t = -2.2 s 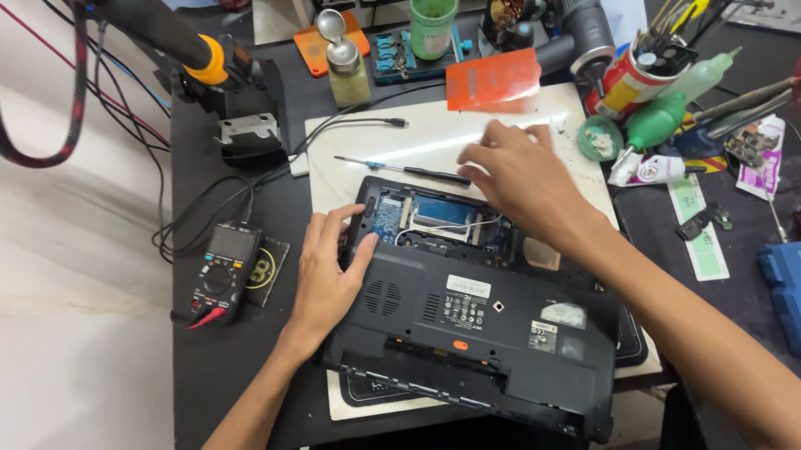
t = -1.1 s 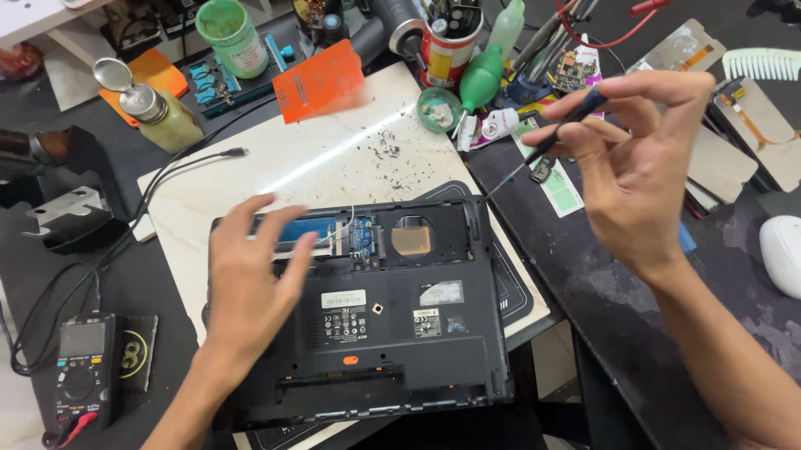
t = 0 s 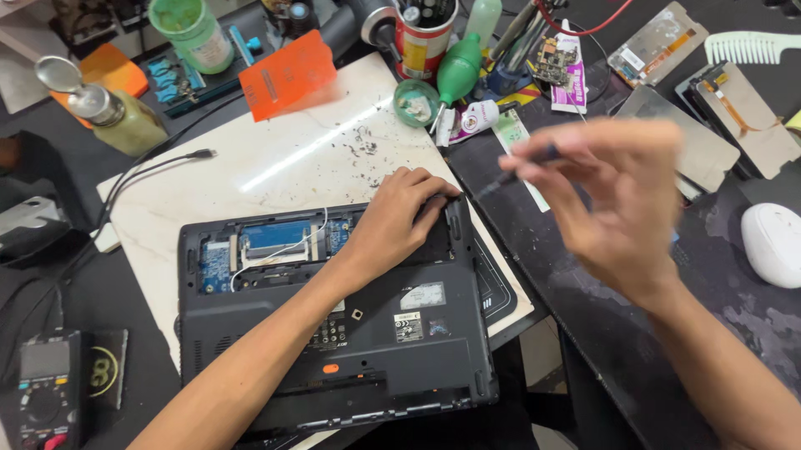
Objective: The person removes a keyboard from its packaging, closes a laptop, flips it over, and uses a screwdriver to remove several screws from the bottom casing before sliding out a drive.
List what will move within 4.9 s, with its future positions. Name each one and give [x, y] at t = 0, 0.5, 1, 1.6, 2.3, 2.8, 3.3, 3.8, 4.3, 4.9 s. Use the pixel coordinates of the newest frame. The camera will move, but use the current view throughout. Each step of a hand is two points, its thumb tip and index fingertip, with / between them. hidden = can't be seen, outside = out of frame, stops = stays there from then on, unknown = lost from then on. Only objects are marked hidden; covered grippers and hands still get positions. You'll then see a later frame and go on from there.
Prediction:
black precision screwdriver with blue cap: [507, 179] [511, 220] [505, 219] [498, 217] [502, 210] [505, 226] [499, 223] [511, 229] [507, 228] [503, 224]
left hand: [441, 204]/[453, 196] [446, 209]/[462, 200] [459, 239]/[477, 233] [455, 244]/[470, 229] [452, 244]/[470, 234] [456, 248]/[471, 235] [459, 258]/[470, 241] stops
right hand: [529, 171]/[574, 130] [517, 228]/[568, 188] [508, 234]/[543, 190] [511, 212]/[540, 179] [520, 224]/[546, 184] [516, 220]/[551, 187] [523, 223]/[551, 189] [517, 232]/[555, 190] [522, 241]/[548, 206] [509, 237]/[542, 194]

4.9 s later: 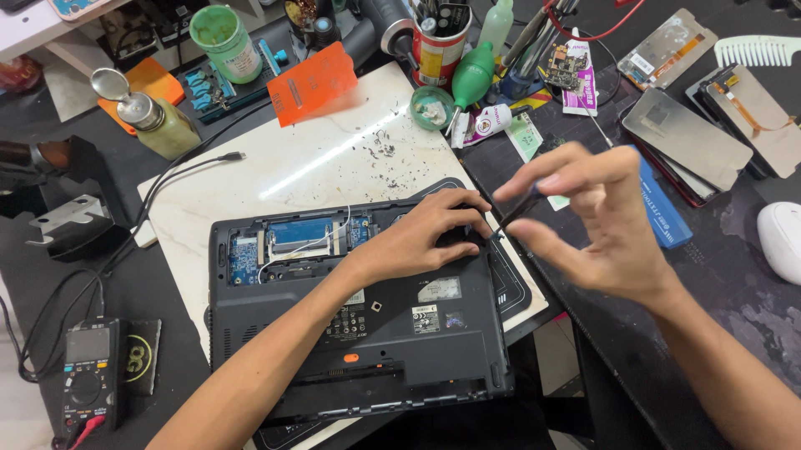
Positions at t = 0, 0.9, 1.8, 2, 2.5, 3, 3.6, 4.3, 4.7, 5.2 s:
black precision screwdriver with blue cap: [517, 210] [557, 159] [499, 166] [413, 164] [117, 202] [127, 198] [98, 200] [167, 186] [119, 240] [132, 251]
left hand: [478, 257]/[482, 240] [474, 212]/[465, 209] [444, 212]/[451, 219] [316, 192]/[326, 180] [172, 249]/[175, 226] [178, 245]/[185, 227] [183, 248]/[188, 230] stops
right hand: [523, 227]/[554, 183] [588, 127]/[649, 105] [522, 152]/[569, 113] [439, 146]/[472, 93] [144, 185]/[116, 152] [125, 185]/[95, 138] [115, 179]/[68, 156] [176, 163]/[154, 132] [142, 219]/[100, 184] [145, 246]/[126, 204]

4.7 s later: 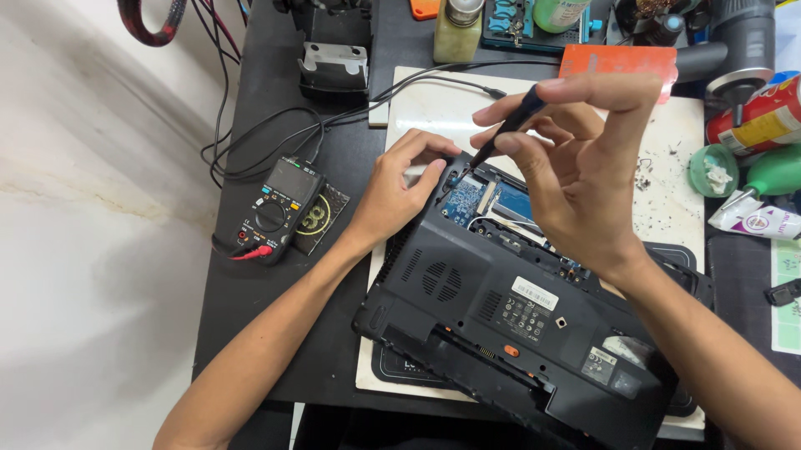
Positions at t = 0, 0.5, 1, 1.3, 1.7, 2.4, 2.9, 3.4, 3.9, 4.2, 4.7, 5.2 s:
black precision screwdriver with blue cap: [489, 146] [470, 157] [458, 160] [475, 147] [529, 93] [504, 92] [475, 151] [492, 156] [512, 132] [564, 136] [573, 135] [551, 138]
left hand: [442, 164]/[456, 152] [442, 165]/[454, 151] [441, 163]/[454, 150] [441, 163]/[454, 151] [430, 158]/[448, 135] [425, 150]/[444, 129] [426, 151]/[444, 132] [426, 154]/[445, 135] [425, 156]/[445, 137] [427, 158]/[445, 143] [432, 158]/[448, 146] [470, 168]/[482, 155]
right hand: [510, 136]/[555, 92] [471, 157]/[524, 117] [457, 169]/[498, 129] [477, 144]/[529, 106] [549, 69]/[619, 37] [514, 106]/[565, 46] [486, 167]/[521, 117] [500, 171]/[535, 124] [523, 133]/[585, 90] [579, 126]/[646, 93] [574, 122]/[657, 83] [554, 117]/[596, 90]

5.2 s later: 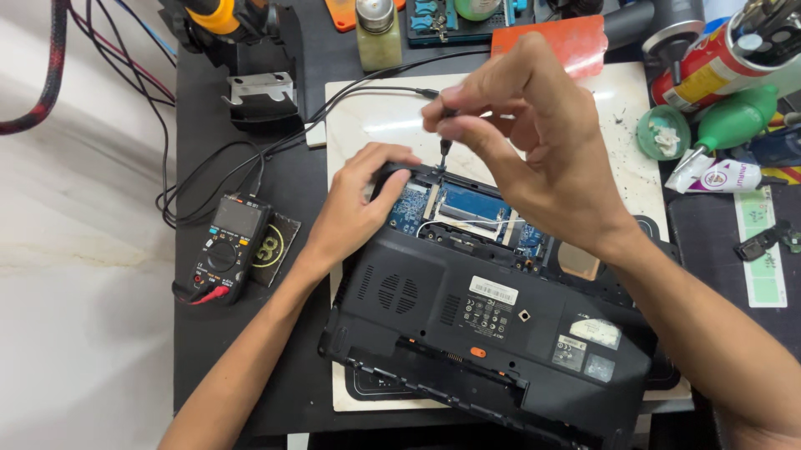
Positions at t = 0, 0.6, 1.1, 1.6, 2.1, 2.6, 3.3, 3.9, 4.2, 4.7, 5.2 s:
black precision screwdriver with blue cap: [447, 141] [446, 137] [452, 129] [444, 146] [449, 146] [462, 129] [453, 146] [473, 112] [482, 101] [463, 118] [641, 178]
left hand: [404, 175]/[415, 159] [420, 177]/[430, 168] [419, 176]/[430, 167] [420, 178]/[431, 168] [421, 181]/[431, 168] [422, 183]/[433, 168] [421, 183]/[432, 168] [424, 186]/[430, 175] [421, 184]/[426, 177] [431, 186]/[415, 174] [443, 214]/[429, 182]
right hand: [447, 120]/[473, 90] [445, 120]/[467, 77] [463, 114]/[488, 74] [456, 155]/[469, 113] [454, 143]/[479, 96] [457, 138]/[487, 90] [457, 154]/[482, 104] [507, 84]/[544, 35] [530, 71]/[576, 22] [493, 87]/[539, 23] [689, 143]/[774, 95]

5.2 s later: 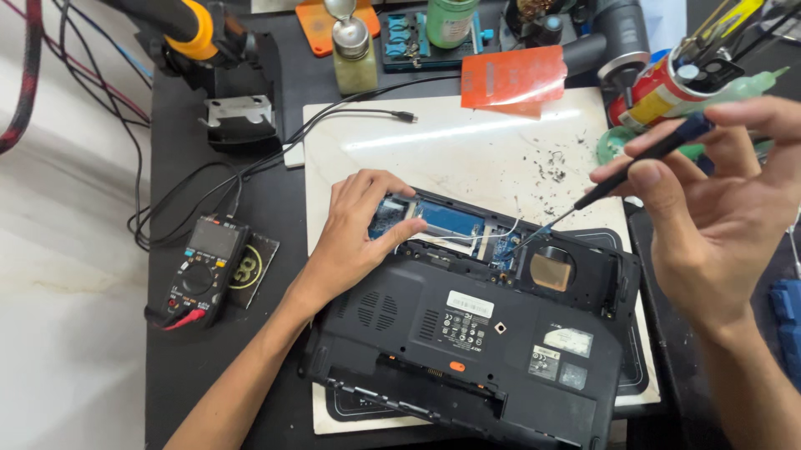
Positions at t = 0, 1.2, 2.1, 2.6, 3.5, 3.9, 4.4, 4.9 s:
black precision screwdriver with blue cap: [601, 190] [432, 220] [411, 227] [408, 217] [419, 214] [409, 229] [458, 195] [470, 169]
left hand: [422, 226]/[408, 195] [399, 197]/[402, 193] [426, 238]/[421, 219] [413, 247]/[414, 199] [418, 238]/[423, 202] [424, 250]/[410, 218] [425, 257]/[416, 223] [407, 216]/[422, 198]
right hand: [641, 158]/[709, 115] [445, 224]/[483, 189] [401, 248]/[431, 195] [416, 222]/[432, 183] [430, 232]/[438, 196] [414, 249]/[421, 210] [486, 181]/[527, 129] [494, 147]/[553, 99]

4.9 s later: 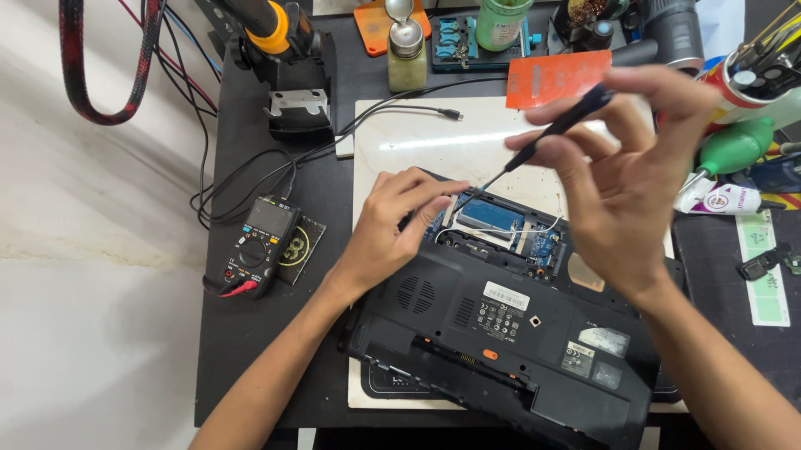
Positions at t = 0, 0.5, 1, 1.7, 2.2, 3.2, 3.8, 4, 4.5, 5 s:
black precision screwdriver with blue cap: [522, 156] [506, 181] [616, 162] [650, 202] [645, 201] [617, 198] [624, 189] [630, 198] [635, 197] [618, 197]
left hand: [449, 206]/[465, 189] [463, 234]/[480, 214] [487, 269]/[496, 207] [501, 259]/[506, 215] [604, 229]/[619, 201] [622, 226]/[626, 184] [612, 203]/[634, 168] [623, 221]/[622, 177] [622, 223]/[636, 181] [616, 239]/[597, 195]
right hand: [545, 138]/[612, 90] [528, 162]/[589, 100] [642, 148]/[730, 122] [671, 193]/[749, 168] [654, 199]/[741, 171] [606, 202]/[662, 178] [660, 185]/[702, 153] [626, 190]/[691, 155] [654, 198]/[701, 166] [627, 198]/[669, 153]

